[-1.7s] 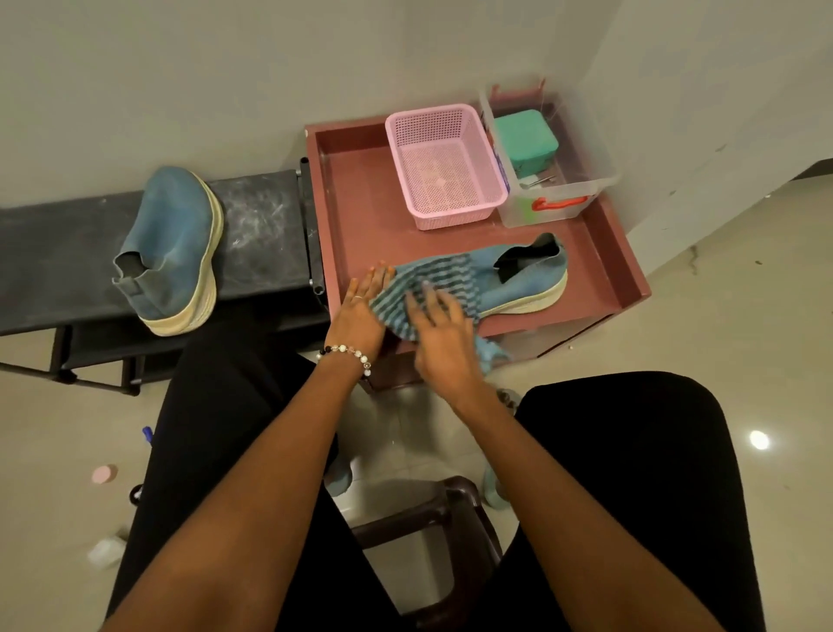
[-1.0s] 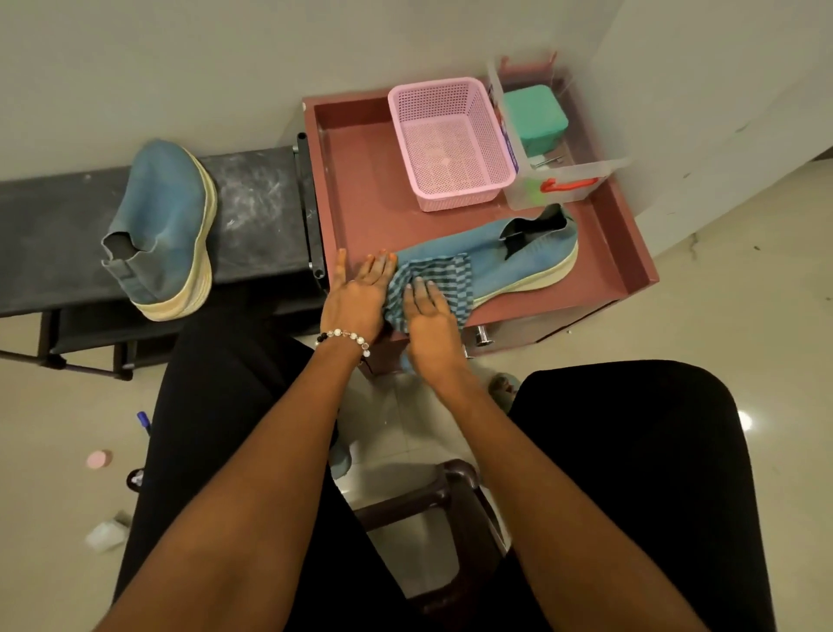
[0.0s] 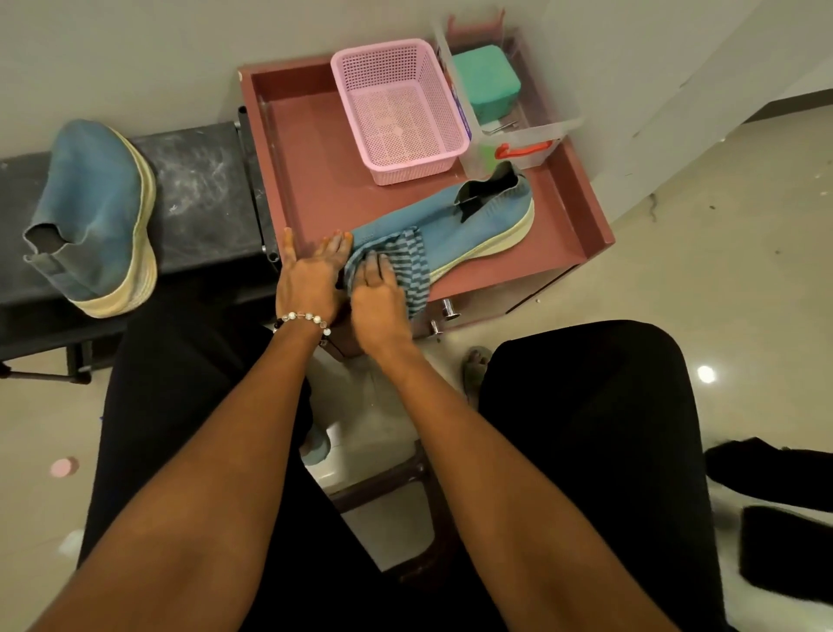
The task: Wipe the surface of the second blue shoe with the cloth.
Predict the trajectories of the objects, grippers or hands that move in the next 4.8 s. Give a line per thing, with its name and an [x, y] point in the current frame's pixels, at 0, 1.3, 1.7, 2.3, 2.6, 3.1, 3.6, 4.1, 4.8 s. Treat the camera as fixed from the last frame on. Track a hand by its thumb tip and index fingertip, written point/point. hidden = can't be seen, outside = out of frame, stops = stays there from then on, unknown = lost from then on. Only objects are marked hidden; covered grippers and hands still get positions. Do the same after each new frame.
blue slip-on shoe: [439, 233] [438, 235] [430, 234] [429, 241] [438, 235] [437, 229] [422, 234] [433, 236] [442, 238]
blue checked cloth: [393, 265] [388, 272] [447, 260] [477, 247] [382, 289] [383, 271] [474, 244] [474, 246] [564, 230]
left hand: [341, 280]/[345, 225] [344, 282]/[348, 227] [361, 288]/[350, 228] [364, 289]/[351, 228] [344, 284]/[348, 226] [329, 260]/[338, 218] [361, 288]/[345, 221] [357, 287]/[349, 223] [388, 279]/[407, 242]
right hand: [364, 291]/[367, 254] [383, 313]/[366, 269] [419, 287]/[421, 251] [471, 277]/[456, 237] [394, 314]/[372, 279] [353, 315]/[350, 273] [455, 272]/[443, 232] [492, 282]/[455, 237] [594, 214]/[591, 201]

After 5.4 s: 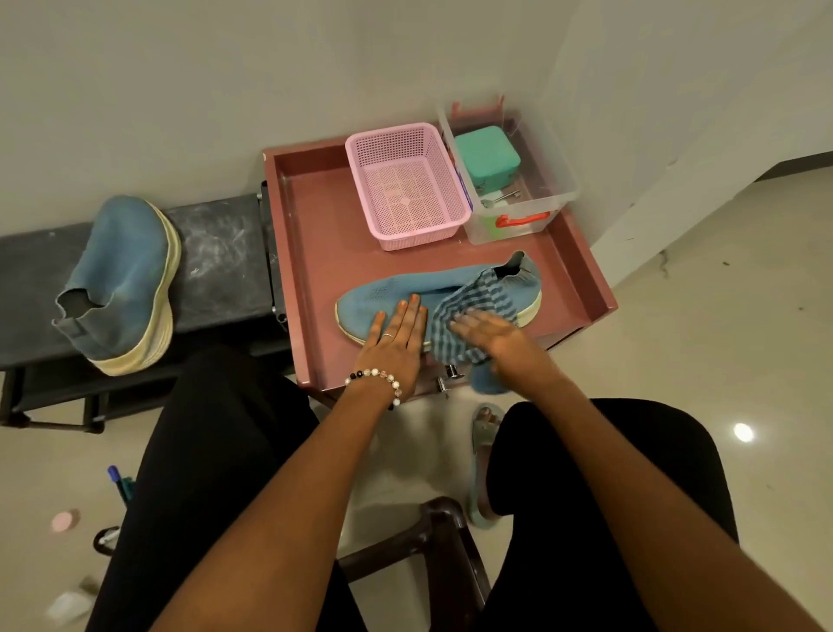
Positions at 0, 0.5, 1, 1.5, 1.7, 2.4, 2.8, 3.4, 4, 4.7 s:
blue checked cloth: [471, 317] [477, 322] [486, 317] [486, 332] [509, 307] [454, 320] [501, 308] [458, 320] [534, 281] [478, 323]
left hand: [409, 346]/[418, 302] [406, 346]/[419, 299] [413, 349]/[421, 300] [414, 351]/[423, 301] [412, 356]/[421, 300] [422, 373]/[420, 306] [415, 368]/[421, 302] [415, 370]/[421, 305] [405, 363]/[421, 300] [405, 356]/[419, 301]
right hand: [503, 361]/[462, 329] [500, 352]/[473, 327] [507, 351]/[479, 326] [513, 355]/[481, 327] [498, 333]/[493, 303] [449, 365]/[438, 335] [476, 357]/[473, 323] [446, 352]/[441, 325] [524, 301]/[545, 271] [449, 349]/[448, 314]

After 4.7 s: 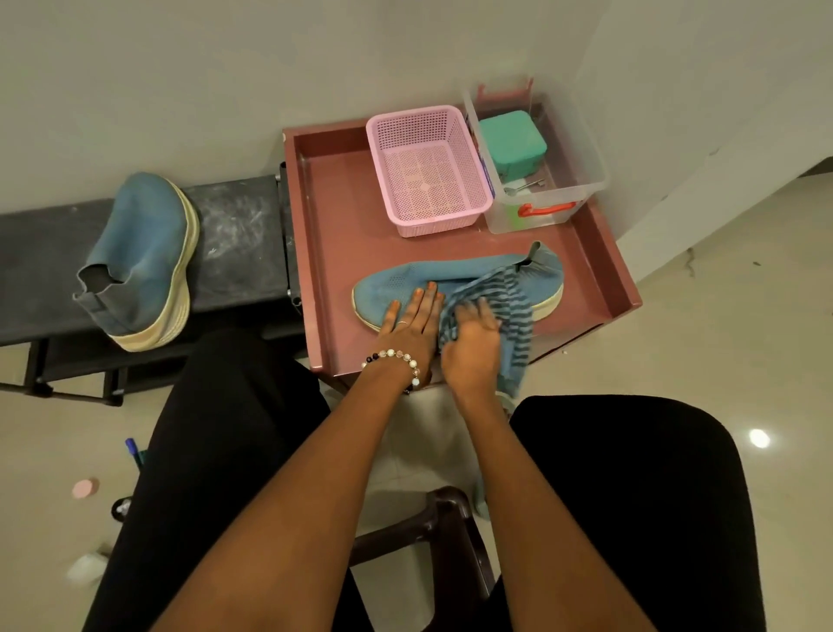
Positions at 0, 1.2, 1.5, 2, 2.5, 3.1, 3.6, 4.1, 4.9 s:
blue slip-on shoe: [456, 281] [466, 257] [452, 263] [442, 277] [441, 278] [449, 274] [456, 271] [449, 263] [447, 272]
blue checked cloth: [495, 315] [444, 276] [450, 287] [502, 285] [481, 291] [518, 276] [543, 284] [549, 264] [538, 266]
left hand: [418, 346]/[435, 290] [398, 314]/[376, 261] [404, 328]/[391, 285] [412, 342]/[400, 298] [406, 340]/[402, 296] [404, 330]/[403, 289] [402, 329]/[403, 289] [396, 320]/[395, 284] [405, 326]/[404, 287]
right hand: [464, 340]/[464, 305] [422, 347]/[420, 283] [482, 325]/[441, 286] [467, 328]/[497, 270] [496, 320]/[469, 294] [504, 292]/[526, 255] [557, 286]/[550, 269] [533, 297]/[548, 250] [518, 296]/[532, 248]

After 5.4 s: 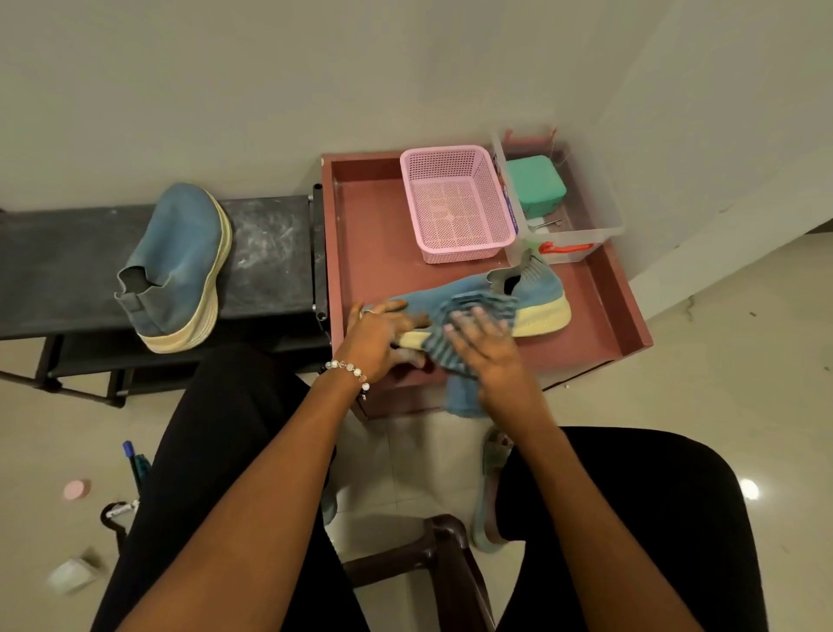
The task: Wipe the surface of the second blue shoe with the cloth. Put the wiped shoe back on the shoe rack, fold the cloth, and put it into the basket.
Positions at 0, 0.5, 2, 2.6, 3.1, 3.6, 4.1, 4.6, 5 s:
blue slip-on shoe: [474, 298] [473, 296] [466, 328] [437, 355] [380, 314] [34, 220] [84, 262] [87, 270] [87, 270]
blue checked cloth: [466, 332] [461, 332] [579, 316] [579, 316] [579, 316] [579, 316] [579, 316] [579, 316] [567, 298]
left hand: [425, 358]/[425, 320] [416, 343]/[419, 291] [433, 335]/[443, 320] [478, 431]/[448, 424] [319, 376]/[331, 412] outside [7, 285]/[30, 302] [130, 267]/[149, 268] [437, 314]/[444, 321]
right hand: [481, 370]/[454, 328] [432, 377]/[432, 322] [508, 304]/[502, 292] [487, 397]/[494, 408] [422, 379]/[415, 380] [49, 247]/[53, 270] [74, 322]/[66, 281] [256, 288]/[232, 280] [558, 326]/[572, 317]

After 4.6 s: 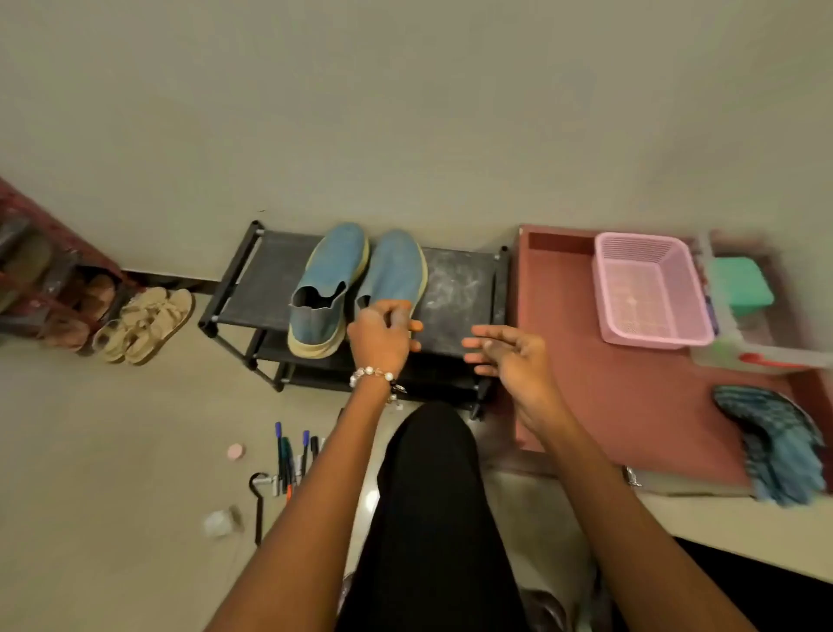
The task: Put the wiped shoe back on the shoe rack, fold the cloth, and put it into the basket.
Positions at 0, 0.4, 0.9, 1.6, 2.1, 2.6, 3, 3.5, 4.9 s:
blue checked cloth: [773, 439] [767, 417] [735, 433] [726, 418] [773, 467] [701, 469] [779, 410] [764, 452] [738, 477]
left hand: [401, 307]/[412, 310] [637, 404]/[646, 414] [731, 396]/[709, 416] outside [827, 437]/[773, 452] [682, 489]/[703, 450] [704, 435]/[758, 422] [688, 377]/[734, 368] [701, 452]/[741, 450]
right hand: [489, 344]/[472, 333] [774, 453]/[790, 447] [799, 469]/[801, 451] outside outside [808, 527]/[795, 483] outside outside [832, 484]/outside

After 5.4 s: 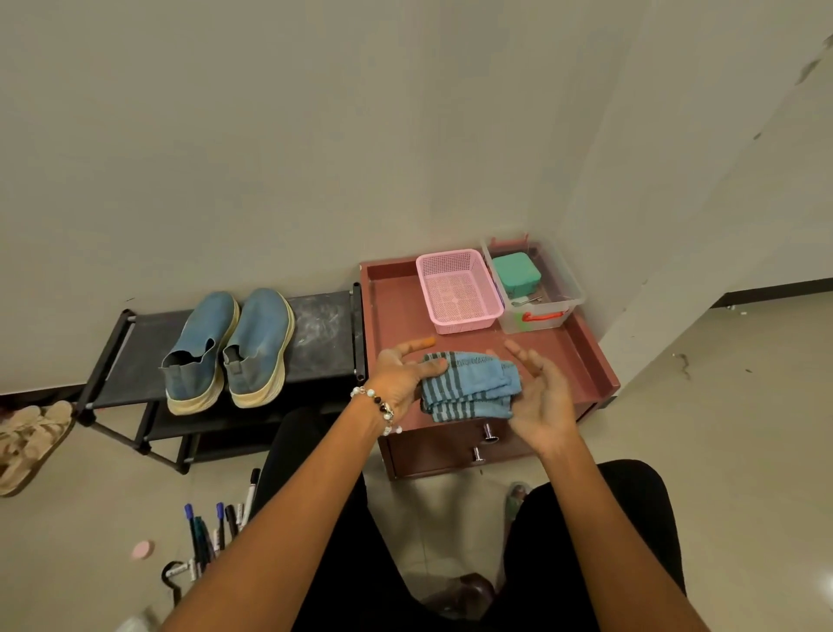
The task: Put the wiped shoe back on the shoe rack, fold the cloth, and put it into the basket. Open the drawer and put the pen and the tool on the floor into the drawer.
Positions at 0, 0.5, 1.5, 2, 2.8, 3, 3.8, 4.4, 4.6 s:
blue checked cloth: [469, 384] [454, 279] stops
reddish-brown drawer: [488, 433] [488, 433] [488, 433] [488, 433] [486, 431] [486, 429] [491, 427] [508, 470] [513, 484]
left hand: [447, 369]/[438, 346] [426, 275]/[420, 265] [410, 300]/[421, 293] [457, 313]/[469, 305] [443, 457]/[452, 427] [440, 458]/[448, 425] [436, 456]/[445, 418] [445, 516]/[446, 511] [449, 474]/[451, 458]
right hand: [517, 354]/[500, 348] [451, 274]/[456, 276] [477, 296]/[467, 287] [498, 365]/[487, 362] [493, 451]/[483, 434] [486, 457]/[480, 448] [494, 454]/[488, 445] [517, 505]/[508, 502] [490, 461]/[484, 466]

